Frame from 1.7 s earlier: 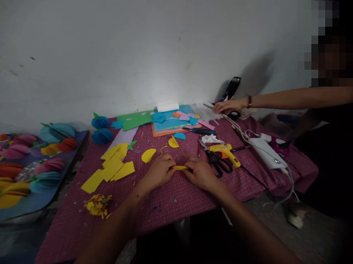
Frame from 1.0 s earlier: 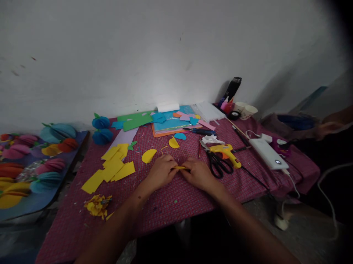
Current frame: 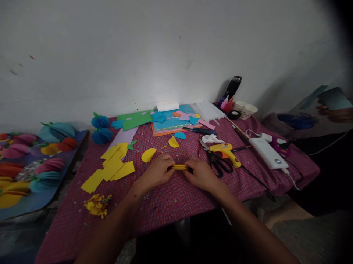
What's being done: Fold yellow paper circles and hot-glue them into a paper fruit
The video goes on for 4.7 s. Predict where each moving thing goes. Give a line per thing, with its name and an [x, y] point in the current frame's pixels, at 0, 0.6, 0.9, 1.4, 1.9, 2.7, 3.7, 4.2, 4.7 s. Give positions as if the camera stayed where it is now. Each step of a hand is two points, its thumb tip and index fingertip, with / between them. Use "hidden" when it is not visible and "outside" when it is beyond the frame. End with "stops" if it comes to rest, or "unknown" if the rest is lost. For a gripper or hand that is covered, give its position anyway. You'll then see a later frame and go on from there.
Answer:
folded yellow paper semicircle stack: [180, 167] [180, 168] [180, 168] [180, 168] [181, 168] [169, 150] [167, 149] stops
left hand: [174, 169]/[174, 171] [175, 169]/[173, 171] [174, 168]/[172, 172] [178, 171]/[177, 171] [179, 169]/[177, 171] [164, 153]/[164, 156] [164, 153]/[164, 156] [167, 154]/[167, 154] [167, 155]/[168, 150]
right hand: [186, 170]/[186, 172] [187, 170]/[188, 173] [187, 170]/[188, 172] [185, 171]/[184, 171] [184, 170]/[184, 171] [171, 156]/[170, 157] [169, 153]/[169, 153] [168, 154]/[168, 154] unknown

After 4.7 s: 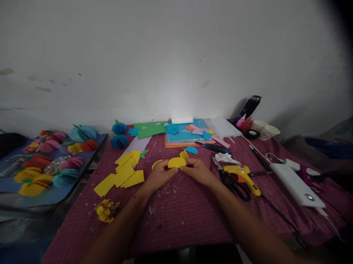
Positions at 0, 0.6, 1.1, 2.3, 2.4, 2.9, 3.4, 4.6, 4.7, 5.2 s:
folded yellow paper semicircle stack: [176, 163] [178, 163] [181, 163] [182, 156] [179, 159] [180, 169] [185, 184] stops
fanned yellow paper semicircle stack: [184, 155] [184, 155] [184, 155] [184, 155] [184, 155] [184, 155] [183, 155] [182, 163] stops
left hand: [178, 169]/[179, 164] [178, 168]/[179, 167] [177, 167]/[173, 171] [174, 161]/[173, 163] [172, 159]/[174, 164] [178, 171]/[176, 171] [184, 184]/[185, 174] [178, 167]/[176, 164] [178, 167]/[174, 162] [174, 161]/[177, 166]

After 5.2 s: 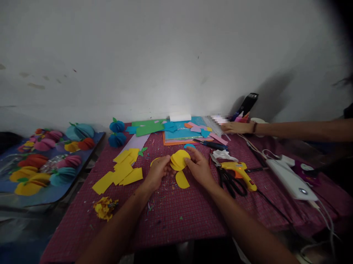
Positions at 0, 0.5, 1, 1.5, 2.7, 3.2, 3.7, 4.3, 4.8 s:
fanned yellow paper semicircle stack: [179, 160] [177, 160] [176, 160] [178, 159] [198, 159] [211, 174] [209, 186] [193, 177] [190, 188]
left hand: [173, 158]/[175, 163] [175, 161]/[172, 165] [175, 160]/[173, 166] [176, 161]/[174, 166] [180, 185]/[186, 179] [185, 182]/[189, 179] [190, 188]/[191, 183] [184, 166]/[188, 168] [188, 180]/[190, 172]
right hand: [185, 159]/[185, 149] [181, 166]/[180, 160] [181, 162]/[181, 167] [184, 158]/[186, 165] [200, 161]/[202, 159] [213, 176]/[213, 179] [214, 187]/[213, 188] [200, 185]/[197, 182] [194, 186]/[192, 188]

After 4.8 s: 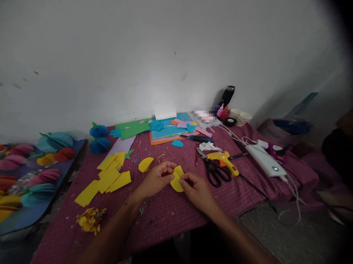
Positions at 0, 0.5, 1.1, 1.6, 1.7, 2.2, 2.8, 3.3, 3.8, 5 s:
fanned yellow paper semicircle stack: [176, 183] [177, 182] [174, 175] [174, 180] [171, 183] [173, 181] stops
yellow hot glue gun: [222, 158] [222, 158] [229, 156] [235, 154] [226, 154] [212, 156] [198, 162] stops
left hand: [175, 176]/[177, 168] [177, 174]/[175, 177] [173, 171]/[171, 166] [172, 177]/[171, 178] [170, 179]/[170, 181] [172, 183]/[177, 183] stops

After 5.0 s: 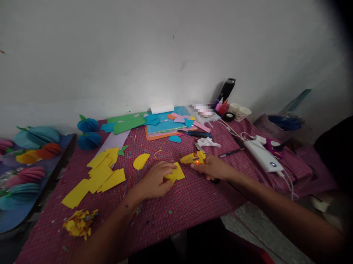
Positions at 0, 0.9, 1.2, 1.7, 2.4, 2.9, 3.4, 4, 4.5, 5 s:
yellow hot glue gun: [196, 159] [196, 159] [195, 159] [196, 159] [196, 159] [197, 159] [201, 164] stops
right hand: [191, 166]/[198, 171] [191, 166]/[198, 170] [191, 165]/[197, 170] [191, 165]/[198, 170] [191, 166]/[197, 170] [192, 167]/[201, 172] [196, 172]/[204, 177] [196, 172]/[204, 177] [195, 173]/[204, 178] [197, 176]/[204, 180]

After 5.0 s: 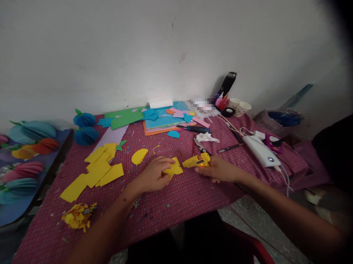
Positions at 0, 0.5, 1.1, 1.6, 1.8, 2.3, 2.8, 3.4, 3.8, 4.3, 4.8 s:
yellow hot glue gun: [200, 161] [204, 165] [204, 165] [204, 166] [203, 165] [203, 166] [203, 165] [206, 164] [207, 166] [204, 166] [203, 166]
right hand: [195, 170]/[202, 175] [200, 173]/[200, 175] [200, 175]/[203, 179] [200, 175]/[202, 179] [200, 175]/[202, 179] [199, 175]/[204, 180] [199, 175]/[202, 179] [202, 174]/[205, 177] [203, 175]/[202, 176] [200, 175]/[203, 180] [200, 175]/[203, 180]

